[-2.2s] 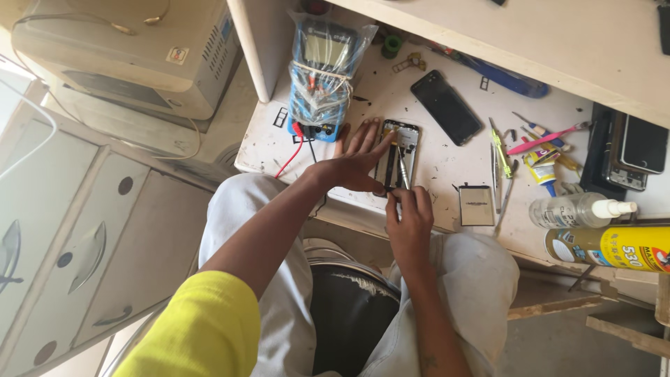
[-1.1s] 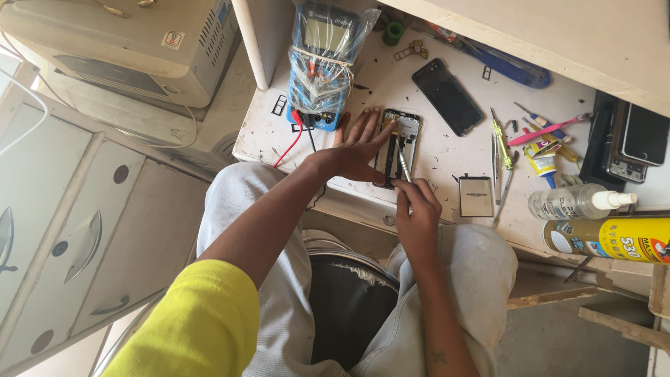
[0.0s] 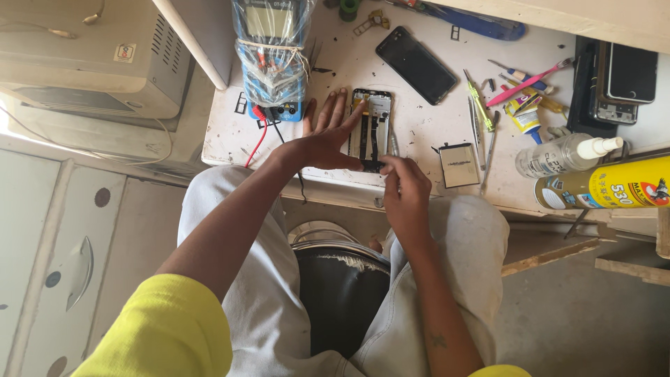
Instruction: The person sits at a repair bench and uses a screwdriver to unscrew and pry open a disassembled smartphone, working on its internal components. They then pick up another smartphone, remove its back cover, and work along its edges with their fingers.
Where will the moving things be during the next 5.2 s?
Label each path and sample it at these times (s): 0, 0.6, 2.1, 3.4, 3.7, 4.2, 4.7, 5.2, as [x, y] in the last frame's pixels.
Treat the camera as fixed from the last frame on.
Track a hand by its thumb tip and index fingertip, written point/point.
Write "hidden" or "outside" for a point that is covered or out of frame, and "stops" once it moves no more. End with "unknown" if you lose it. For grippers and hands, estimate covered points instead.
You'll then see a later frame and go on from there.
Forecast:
slim silver metal repair tool: [396, 146] [381, 193] [383, 194] [390, 193] stops
right hand: [391, 168]/[384, 155] [382, 206]/[377, 191] [385, 202]/[380, 188] [391, 199]/[387, 187] stops

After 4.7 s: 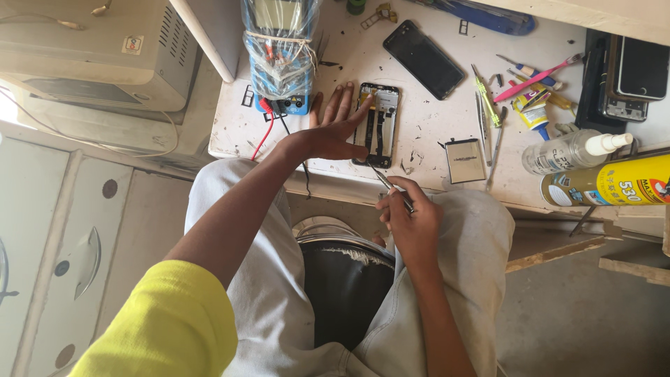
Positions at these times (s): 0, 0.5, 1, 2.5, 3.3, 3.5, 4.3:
slim silver metal repair tool: [387, 185] [387, 185] [387, 186] [399, 183] [394, 184] [395, 184] [410, 180]
left hand: [366, 158]/[371, 97] [364, 157]/[370, 97] [364, 164]/[370, 98] [358, 167]/[366, 97] stops
right hand: [392, 192]/[385, 180] [390, 192]/[384, 180] [389, 191]/[384, 181] [396, 182]/[391, 171] [394, 186]/[388, 175] [394, 184]/[388, 173] [412, 185]/[406, 171]

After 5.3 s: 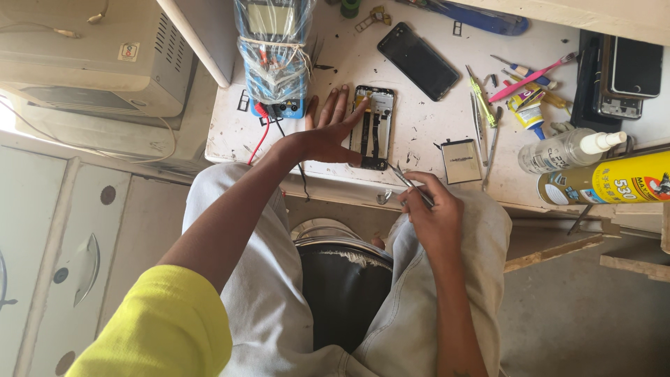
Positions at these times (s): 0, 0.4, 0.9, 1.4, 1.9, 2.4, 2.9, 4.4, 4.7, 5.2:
left hand: [359, 166]/[365, 100] [360, 159]/[366, 99] [361, 158]/[366, 100] [360, 159]/[365, 99] [360, 166]/[361, 100] [361, 168]/[364, 102] [363, 168]/[365, 102] [379, 164]/[361, 102] stops
right hand: [410, 190]/[404, 175] [412, 193]/[405, 180] [411, 189]/[405, 176] [422, 185]/[416, 169] [416, 186]/[408, 172] [415, 191]/[408, 176] [415, 191]/[408, 177] [415, 191]/[407, 177] [418, 190]/[410, 176] [411, 183]/[407, 171]

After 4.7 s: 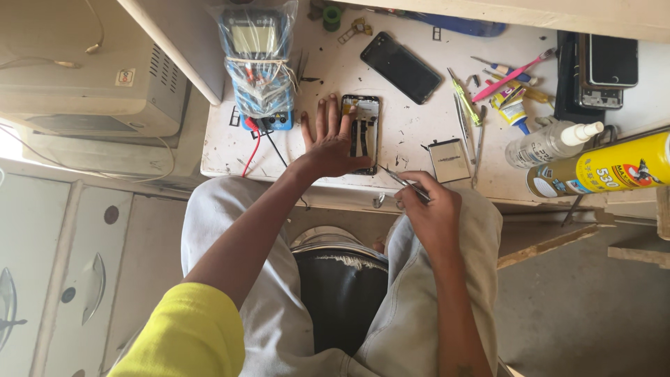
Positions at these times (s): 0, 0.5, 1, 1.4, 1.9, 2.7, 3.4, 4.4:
slim silver metal repair tool: [403, 182] [400, 178] [399, 178] [394, 173] [395, 170] [393, 168] [394, 169] [375, 154]
right hand: [407, 189]/[399, 176] [399, 183]/[395, 171] [398, 182]/[394, 170] [390, 177]/[388, 165] [391, 177]/[389, 165] [393, 175]/[389, 163] [393, 174]/[388, 163] [375, 160]/[377, 153]

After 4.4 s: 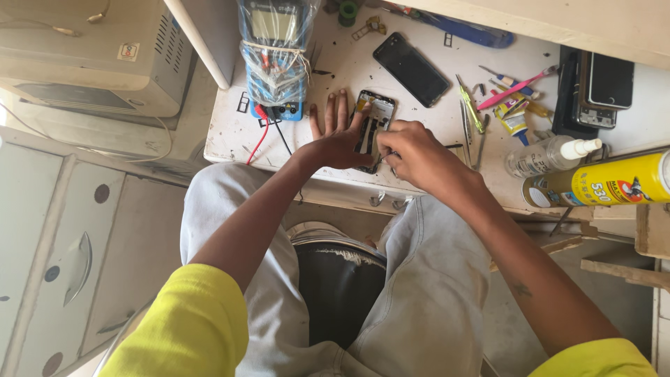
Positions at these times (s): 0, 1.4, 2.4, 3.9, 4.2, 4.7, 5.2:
slim silver metal repair tool: [385, 153] hidden hidden [431, 158] [425, 149] [415, 149] [416, 144]
left hand: [373, 166]/[367, 102] [377, 164]/[368, 101] [379, 164]/[369, 99] [383, 166]/[371, 93] [377, 151]/[366, 91] [331, 119]/[347, 78] [339, 131]/[344, 98]
right hand: [385, 159]/[388, 152] [377, 152]/[389, 150] [379, 153]/[393, 162] [420, 168]/[421, 151] [415, 167]/[416, 142] [407, 166]/[406, 144] [405, 155]/[410, 133]

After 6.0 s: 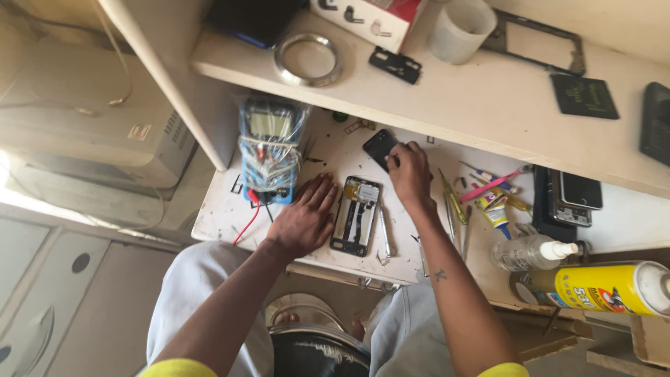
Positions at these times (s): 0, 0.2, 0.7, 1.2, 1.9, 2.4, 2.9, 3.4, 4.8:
left hand: [331, 219]/[333, 183] [333, 217]/[334, 182] [332, 215]/[333, 182] [337, 224]/[330, 182] [347, 238]/[333, 181] stops
right hand: [388, 156]/[393, 155] [389, 156]/[392, 153] [384, 208]/[388, 204] [363, 247]/[367, 242] [355, 246]/[358, 243] [360, 248]/[359, 242] [370, 238]/[376, 234] [361, 251]/[356, 241] [386, 248]/[396, 245]

